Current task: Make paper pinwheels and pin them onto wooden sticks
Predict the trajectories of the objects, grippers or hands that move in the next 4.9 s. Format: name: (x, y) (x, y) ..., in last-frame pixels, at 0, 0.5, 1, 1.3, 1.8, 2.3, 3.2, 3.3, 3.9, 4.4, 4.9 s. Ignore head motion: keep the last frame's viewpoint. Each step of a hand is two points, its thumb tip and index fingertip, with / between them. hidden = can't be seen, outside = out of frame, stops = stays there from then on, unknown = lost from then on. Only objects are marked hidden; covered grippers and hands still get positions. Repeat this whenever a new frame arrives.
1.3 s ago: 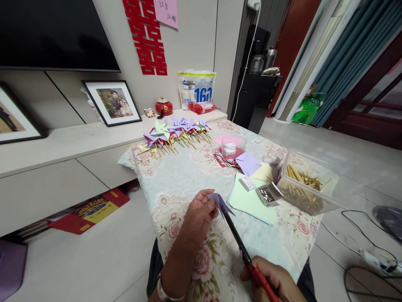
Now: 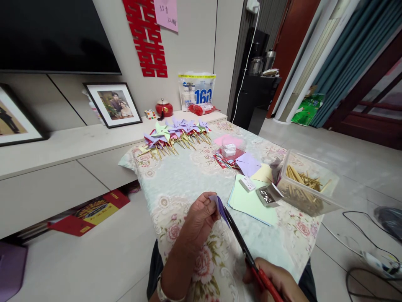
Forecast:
red-handled scissors: hidden hidden (247, 230) (220, 209) stops
purple paper square: (221, 208) (221, 208) (205, 194) (199, 196) (211, 178) (214, 170) (222, 177) (221, 178) (221, 173) stops
left hand: (217, 201)/(215, 196) (217, 201)/(215, 196) (201, 194)/(197, 189) (197, 192)/(191, 189) (208, 180)/(203, 179) (212, 169)/(206, 163) (215, 173)/(214, 171) stops

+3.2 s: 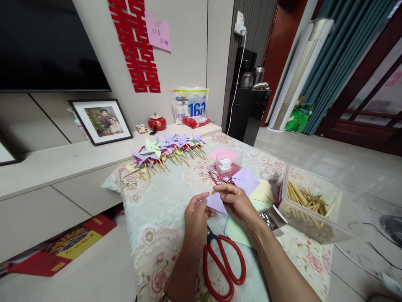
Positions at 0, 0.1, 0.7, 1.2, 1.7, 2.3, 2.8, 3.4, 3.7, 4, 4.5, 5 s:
purple paper square: (217, 202) (216, 204) (216, 198) (216, 197) (217, 197) (217, 196) (214, 194) (212, 196) (212, 195) (211, 197) stops
left hand: (209, 198)/(208, 195) (209, 197)/(209, 195) (205, 196)/(209, 200) (207, 199)/(208, 198) (207, 197)/(209, 199) (206, 196)/(209, 199) (203, 196)/(209, 201) (201, 194)/(206, 195) (214, 199)/(211, 194) (213, 202)/(207, 194) (209, 198)/(202, 191) (206, 201)/(202, 195)
right hand: (220, 198)/(215, 189) (220, 199)/(215, 191) (218, 195)/(222, 198) (218, 195)/(221, 197) (218, 195)/(221, 197) (217, 194)/(221, 200) (219, 192)/(216, 186) (219, 199)/(218, 192) (218, 195)/(218, 190) (216, 195)/(218, 192) (216, 197)/(216, 192) (214, 199)/(216, 179)

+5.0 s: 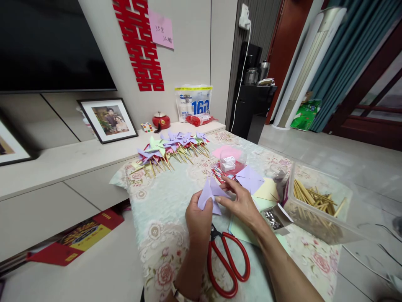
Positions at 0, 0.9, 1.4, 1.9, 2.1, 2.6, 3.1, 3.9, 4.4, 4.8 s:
purple paper square: (212, 195) (213, 195) (212, 194) (202, 195) (202, 195) (200, 197) (205, 196) (209, 197) (216, 190) (214, 193)
left hand: (210, 198)/(206, 192) (215, 194)/(208, 188) (213, 194)/(204, 188) (204, 194)/(196, 190) (204, 194)/(196, 189) (205, 194)/(197, 189) (207, 195)/(199, 189) (210, 196)/(203, 189) (208, 193)/(197, 191) (202, 188)/(214, 187)
right hand: (218, 197)/(220, 176) (219, 193)/(220, 182) (218, 193)/(218, 187) (218, 203)/(211, 199) (216, 210)/(208, 206) (213, 205)/(208, 204) (222, 192)/(220, 189) (226, 187)/(222, 184) (224, 191)/(223, 181) (223, 196)/(214, 184)

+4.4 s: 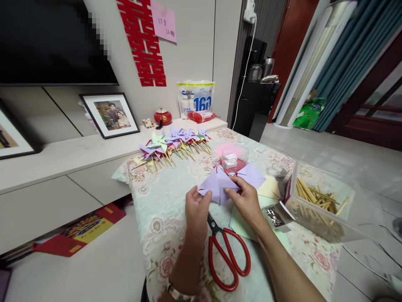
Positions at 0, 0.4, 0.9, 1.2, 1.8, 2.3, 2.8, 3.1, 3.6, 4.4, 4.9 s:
purple paper square: (218, 186) (216, 189) (205, 192) (206, 192) (211, 191) (211, 192) (212, 193) (212, 192) (210, 191) stops
left hand: (210, 190)/(199, 187) (204, 184)/(216, 183) (210, 191)/(207, 189) (205, 190)/(201, 187) (209, 189)/(204, 184) (211, 188)/(208, 184) (214, 192)/(208, 185) (214, 192)/(210, 186) (212, 190)/(209, 186) (212, 191)/(208, 186) (214, 194)/(208, 192)
right hand: (226, 188)/(225, 178) (225, 192)/(216, 181) (212, 206)/(202, 192) (225, 188)/(221, 176) (232, 179)/(225, 179) (225, 188)/(225, 179) (226, 187)/(225, 179) (228, 184)/(226, 178) (228, 185)/(225, 179) (226, 194)/(218, 191) (221, 200)/(217, 201)

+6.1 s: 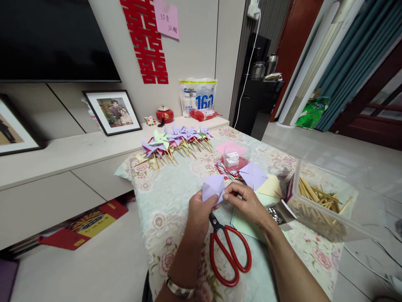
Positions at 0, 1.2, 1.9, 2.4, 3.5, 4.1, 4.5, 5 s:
purple paper square: (214, 189) (221, 193) (221, 193) (219, 192) (218, 193) (218, 193) (218, 193) (220, 203)
left hand: (220, 194)/(216, 190) (225, 194)/(226, 181) (226, 194)/(225, 183) (222, 192)/(220, 188) (223, 193)/(222, 185) (224, 193)/(219, 190) (225, 193)/(221, 189) (223, 193)/(217, 193)
right hand: (224, 195)/(224, 199) (232, 187)/(232, 169) (229, 187)/(230, 170) (230, 187)/(229, 172) (224, 191)/(221, 185) (224, 193)/(222, 187) (224, 194)/(222, 186) (223, 194)/(220, 189)

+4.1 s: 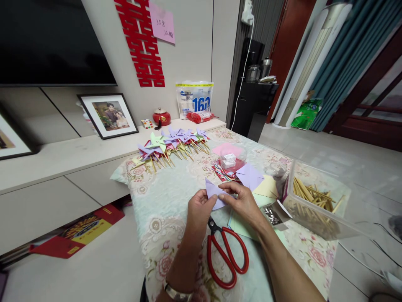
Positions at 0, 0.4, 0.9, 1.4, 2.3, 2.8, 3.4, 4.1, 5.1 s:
purple paper square: (214, 195) (215, 195) (216, 204) (217, 196) (207, 193) (208, 192) (213, 194) (215, 194) (219, 201)
left hand: (221, 194)/(216, 192) (221, 195)/(217, 191) (219, 195)/(214, 195) (214, 190)/(210, 189) (210, 191)/(203, 185) (210, 192)/(204, 188) (215, 198)/(211, 191) (217, 199)/(215, 193) (221, 205)/(217, 193)
right hand: (220, 195)/(219, 189) (220, 195)/(219, 188) (220, 196)/(216, 191) (226, 185)/(226, 175) (220, 198)/(215, 198) (217, 205)/(214, 205) (218, 199)/(223, 205) (220, 200)/(225, 205) (227, 191)/(227, 173)

